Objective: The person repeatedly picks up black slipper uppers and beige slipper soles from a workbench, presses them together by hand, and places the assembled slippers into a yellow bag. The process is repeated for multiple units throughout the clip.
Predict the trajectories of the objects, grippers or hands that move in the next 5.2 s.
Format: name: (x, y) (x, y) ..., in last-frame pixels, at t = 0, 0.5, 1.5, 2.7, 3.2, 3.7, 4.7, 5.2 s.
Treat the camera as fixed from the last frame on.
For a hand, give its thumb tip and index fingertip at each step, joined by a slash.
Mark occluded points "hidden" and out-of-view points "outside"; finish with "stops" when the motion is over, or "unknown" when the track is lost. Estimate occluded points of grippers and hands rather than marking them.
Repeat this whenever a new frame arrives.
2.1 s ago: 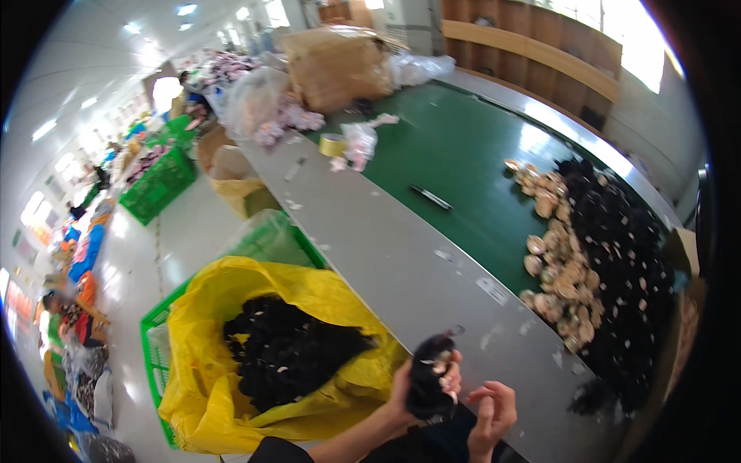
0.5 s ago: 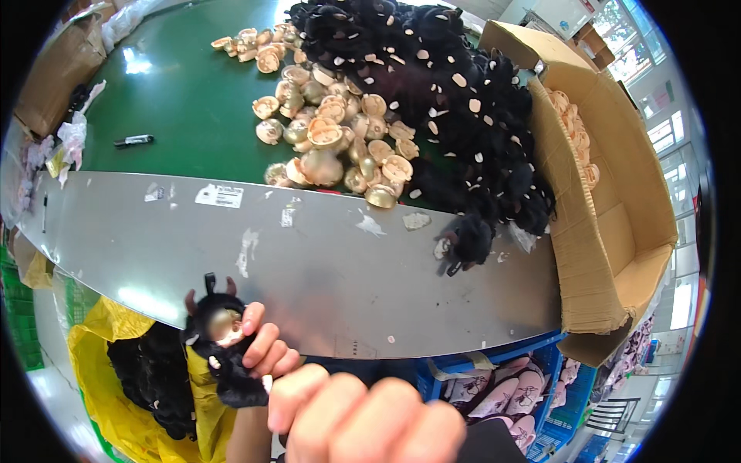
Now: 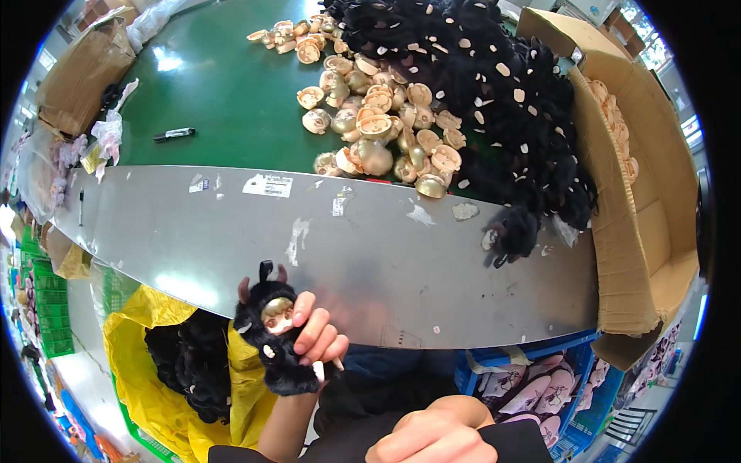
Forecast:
black plush doll with horns and gold face: (276, 336) (190, 373) hidden hidden hidden hidden hidden hidden
black plush doll cover with horns and loop: (486, 181) (486, 181) (523, 177) (433, 326) (442, 321) (446, 320) (429, 355) (427, 367)
gold and beige plastic face shell: (431, 186) (431, 186) hidden (463, 331) hidden hidden hidden (464, 350)
left hand: (275, 314)/(292, 322) (183, 372)/(181, 361) (213, 338)/(200, 319) (400, 331)/(392, 298) (389, 315)/(374, 276) (411, 360)/(409, 318) (392, 349)/(396, 318) (381, 361)/(388, 329)
right hand: outside (456, 210)/(455, 192) (508, 175)/(509, 167) (426, 322)/(427, 321) (414, 333)/(424, 325) (419, 352)/(417, 342) (418, 344)/(420, 329) (413, 353)/(415, 341)

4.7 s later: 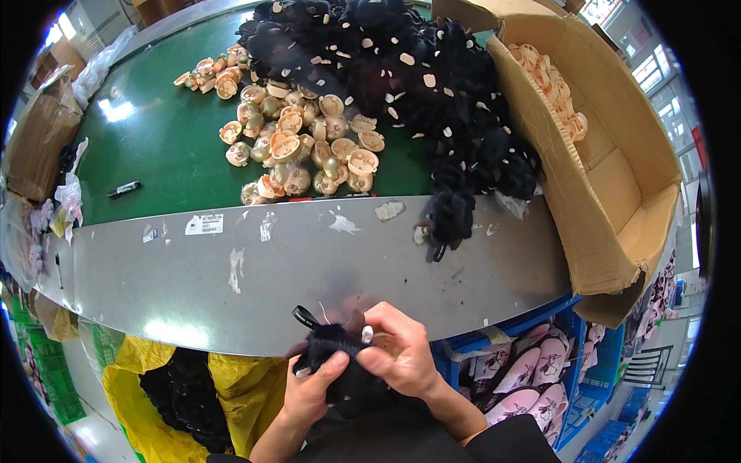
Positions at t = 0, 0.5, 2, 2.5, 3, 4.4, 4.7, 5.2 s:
black plush doll cover with horns and loop: (339, 360) (338, 370) (348, 386) (324, 350) (330, 350) (277, 373) (294, 359) (274, 368)
gold and beige plastic face shell: hidden (386, 350) hidden (401, 351) (389, 350) (282, 357) (284, 331) (283, 343)
left hand: (336, 356)/(341, 325) (327, 369)/(335, 337) (357, 409)/(362, 362) (343, 346)/(326, 316) (350, 349)/(338, 318) (272, 352)/(285, 357) (298, 353)/(305, 344) (279, 379)/(284, 361)
right hand: (354, 348)/(358, 333) (349, 357)/(352, 346) (379, 372)/(376, 361) (386, 351)/(390, 329) (369, 352)/(366, 333) (266, 364)/(263, 342) (269, 344)/(279, 324) (264, 350)/(266, 332)

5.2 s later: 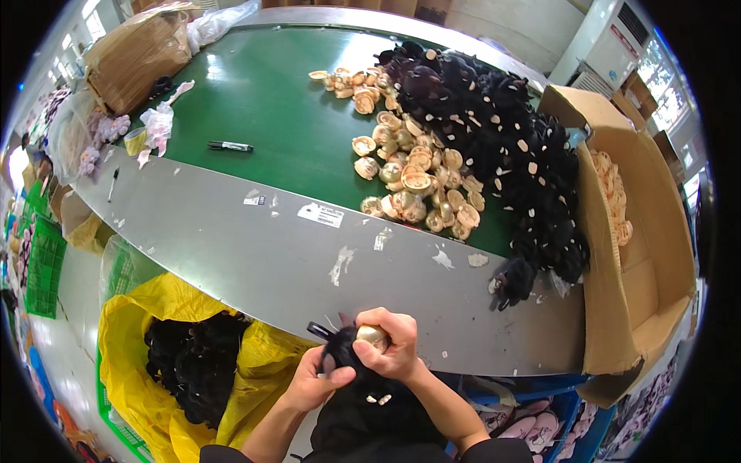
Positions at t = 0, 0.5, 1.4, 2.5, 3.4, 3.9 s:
black plush doll cover with horns and loop: (350, 359) (371, 364) (374, 348) (386, 352) (394, 380) (401, 393)
gold and beige plastic face shell: (372, 338) (391, 333) (404, 349) (413, 365) (392, 393) hidden
left hand: (350, 369)/(357, 356) (362, 366)/(373, 341) (379, 349)/(379, 334) (398, 368)/(386, 354) (390, 394)/(392, 370) (396, 412)/(398, 387)
right hand: (352, 339)/(359, 325) (379, 341)/(373, 331) (404, 353)/(392, 329) (422, 369)/(417, 321) (391, 405)/(410, 384) (388, 407)/(407, 403)

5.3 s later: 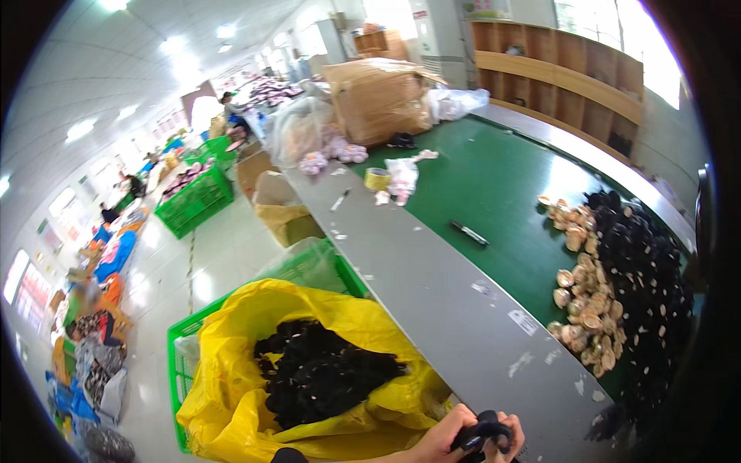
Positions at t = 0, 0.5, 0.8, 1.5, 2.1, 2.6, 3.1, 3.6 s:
black plush doll cover with horns and loop: (482, 435) (467, 436) (473, 444) (473, 426) (466, 428) (473, 428) (497, 425) (537, 440)
left hand: (477, 438)/(473, 427) (463, 428)/(451, 429) (470, 452)/(462, 437) (468, 427)/(461, 413) (461, 429)/(451, 416) (476, 431)/(470, 403) (508, 427)/(496, 401) (520, 457)/(549, 414)
right hand: (487, 436)/(489, 421) (471, 436)/(471, 426) (486, 445)/(484, 432) (478, 424)/(481, 418) (485, 421)/(475, 426) (479, 434)/(488, 427) (483, 441)/(507, 432) (520, 458)/(526, 458)

